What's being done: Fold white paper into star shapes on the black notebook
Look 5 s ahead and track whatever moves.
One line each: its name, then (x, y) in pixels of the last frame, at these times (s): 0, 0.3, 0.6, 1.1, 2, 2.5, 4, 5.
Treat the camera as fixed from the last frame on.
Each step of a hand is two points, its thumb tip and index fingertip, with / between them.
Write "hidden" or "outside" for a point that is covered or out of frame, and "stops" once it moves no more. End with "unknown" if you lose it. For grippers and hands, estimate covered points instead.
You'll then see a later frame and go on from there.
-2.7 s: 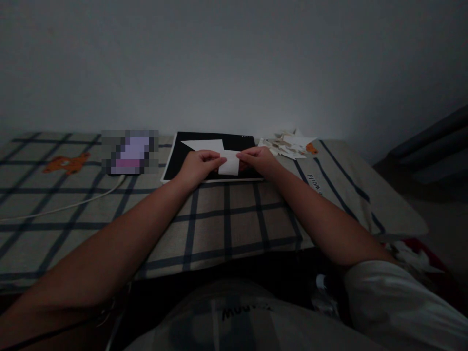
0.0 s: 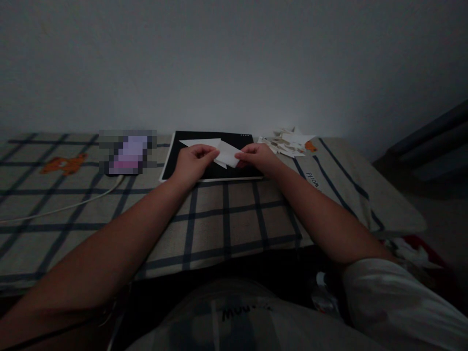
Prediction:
small folded white paper: (227, 154) (227, 153) (230, 154) (227, 150) (228, 150) (225, 171) (224, 171) (218, 158)
left hand: (219, 152)/(216, 154) (218, 151)/(215, 154) (220, 156)/(217, 157) (217, 151)/(214, 154) (219, 156)/(213, 159) (228, 161)/(225, 161) (227, 157)/(224, 162) (214, 151)/(213, 153)
right hand: (228, 157)/(237, 158) (229, 151)/(237, 154) (232, 149)/(240, 151) (229, 152)/(237, 154) (233, 151)/(237, 150) (231, 164)/(233, 165) (231, 161)/(228, 162) (226, 166)/(226, 165)

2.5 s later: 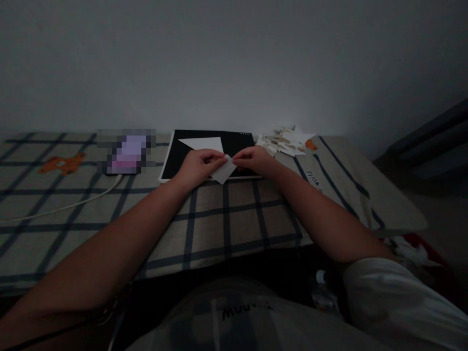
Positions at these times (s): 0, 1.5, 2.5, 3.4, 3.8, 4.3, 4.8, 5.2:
small folded white paper: (224, 170) (224, 170) (218, 156) (227, 156) (227, 156) (228, 159) (230, 161) (229, 164)
left hand: (228, 160)/(225, 160) (227, 156)/(224, 161) (213, 150)/(213, 152) (227, 153)/(222, 153) (227, 152)/(223, 154) (231, 157)/(226, 157) (228, 161)/(225, 163) (230, 164)/(223, 165)
right hand: (231, 163)/(232, 164) (230, 160)/(228, 161) (226, 165)/(225, 164) (228, 155)/(228, 145) (227, 157)/(228, 154) (227, 155)/(230, 156) (227, 155)/(231, 158) (225, 160)/(230, 161)

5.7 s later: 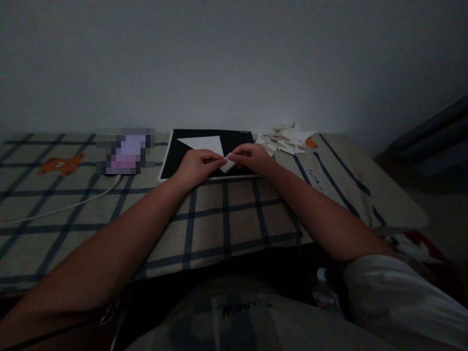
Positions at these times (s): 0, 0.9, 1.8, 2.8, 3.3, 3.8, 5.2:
small folded white paper: (228, 164) (227, 156) (228, 153) (226, 157) (227, 161) (226, 155) (224, 165)
right hand: (225, 158)/(230, 160) (225, 150)/(230, 162) (223, 165)/(231, 160) (226, 159)/(230, 153) (228, 159)/(228, 158) (228, 150)/(224, 149) (225, 164)/(230, 171)

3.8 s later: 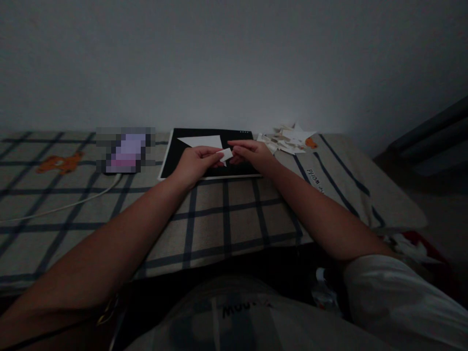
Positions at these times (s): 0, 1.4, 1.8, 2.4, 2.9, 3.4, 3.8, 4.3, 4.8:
small folded white paper: (226, 155) (224, 165) (224, 165) (224, 163) (226, 166) (227, 171) (227, 169) (227, 169) (229, 163)
left hand: (230, 153)/(224, 154) (230, 158)/(225, 163) (230, 159)/(224, 162) (230, 156)/(225, 160) (233, 163)/(224, 168) (233, 170)/(224, 173) (234, 169)/(223, 173) (236, 168)/(222, 172) (230, 159)/(225, 166)
right hand: (229, 150)/(224, 149) (225, 163)/(230, 171) (225, 163)/(229, 170) (225, 161)/(230, 167) (226, 160)/(229, 163) (228, 168)/(227, 168) (227, 164)/(227, 166) (225, 165)/(228, 167) (229, 159)/(231, 160)

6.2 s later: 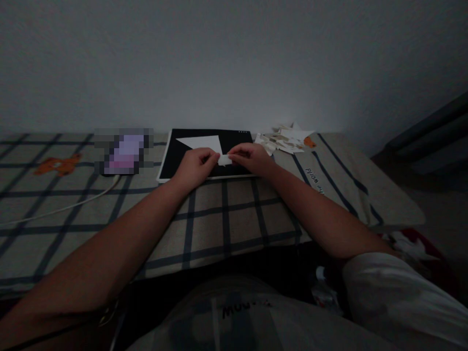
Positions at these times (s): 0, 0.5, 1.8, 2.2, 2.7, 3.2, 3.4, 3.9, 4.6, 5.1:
small folded white paper: (224, 160) (225, 161) (259, 137) hidden hidden hidden hidden hidden hidden hidden
large white paper triangle: (205, 142) (205, 142) (205, 142) (210, 145) (217, 149) stops
left hand: (220, 155)/(214, 166) (219, 154)/(209, 166) (214, 155)/(213, 159) (216, 165)/(217, 157) (219, 167)/(221, 163) (219, 167)/(222, 163) (219, 167)/(221, 163) (217, 166)/(220, 162) (225, 178)/(217, 151) (225, 174)/(216, 149)
right hand: (226, 157)/(226, 157) (225, 162)/(225, 167) (256, 139)/(260, 142) (224, 177)/(216, 163) (228, 177)/(221, 174) (227, 172)/(223, 173) (228, 170)/(226, 173) (227, 172)/(222, 174) (229, 177)/(222, 171) (228, 174)/(223, 165)

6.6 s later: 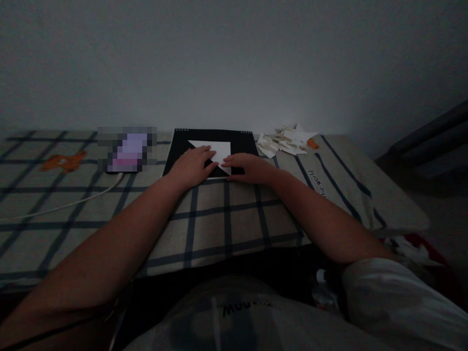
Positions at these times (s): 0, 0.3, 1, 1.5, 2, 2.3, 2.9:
large white paper triangle: (219, 152) (219, 152) (219, 140) (223, 140) (225, 144) (222, 143) (229, 148)
left hand: (215, 164)/(216, 154) (216, 162)/(216, 153) (209, 140)/(206, 154) (217, 154)/(214, 134) (221, 156)/(217, 136) (214, 146)/(210, 134) (226, 165)/(221, 143)
right hand: (228, 179)/(218, 168) (229, 171)/(224, 172) (236, 141)/(232, 140) (232, 149)/(236, 154) (231, 148)/(241, 154) (232, 147)/(243, 153) (235, 148)/(244, 155)

